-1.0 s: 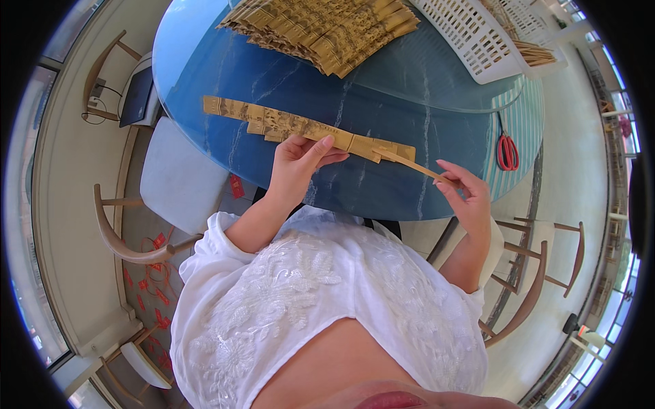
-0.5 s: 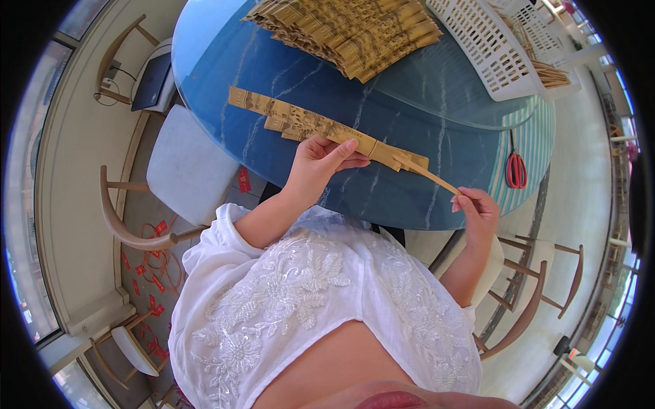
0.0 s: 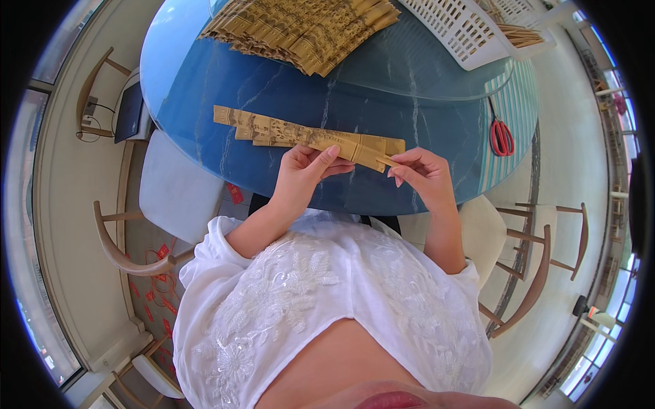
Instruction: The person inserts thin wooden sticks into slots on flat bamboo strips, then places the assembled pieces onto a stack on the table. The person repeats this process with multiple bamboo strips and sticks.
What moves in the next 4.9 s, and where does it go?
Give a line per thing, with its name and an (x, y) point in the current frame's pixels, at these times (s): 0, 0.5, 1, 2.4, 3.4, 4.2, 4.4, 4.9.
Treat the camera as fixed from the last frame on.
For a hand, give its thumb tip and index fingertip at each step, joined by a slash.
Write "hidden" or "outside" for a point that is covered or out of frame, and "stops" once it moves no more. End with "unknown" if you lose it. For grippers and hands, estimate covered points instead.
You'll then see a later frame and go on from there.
tan printed flat sleeve strip: (302, 134) (310, 135) (311, 139) (304, 137) (337, 140) (349, 145) (349, 152) (327, 19)
left hand: (330, 147)/(339, 144) (328, 145)/(338, 145) (337, 151)/(346, 150) (343, 147)/(352, 143) (265, 134)/(274, 135) (283, 151)/(288, 153) (280, 160)/(289, 160) (270, 64)/(282, 65)
right hand: (396, 169)/(392, 159) (398, 169)/(382, 151) (388, 168)/(378, 157) (393, 157)/(389, 150) (426, 151)/(422, 148) (438, 146)/(431, 145) (442, 144)/(433, 141) (439, 143)/(428, 140)

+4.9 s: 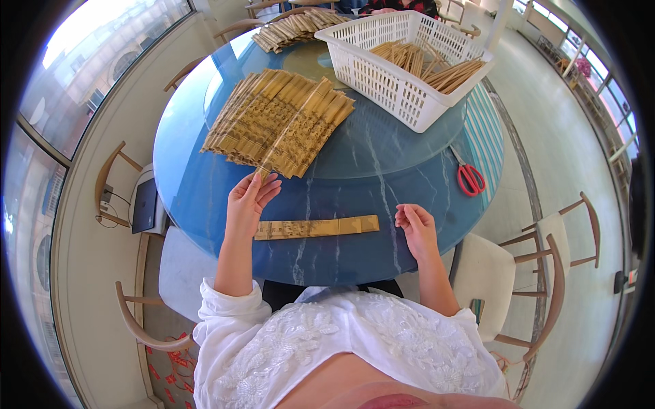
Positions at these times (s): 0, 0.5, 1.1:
tan printed flat sleeve strip: (295, 125) (284, 116) (284, 116)
left hand: (256, 174)/(266, 172) (266, 147)/(260, 138) (267, 147)/(262, 140)

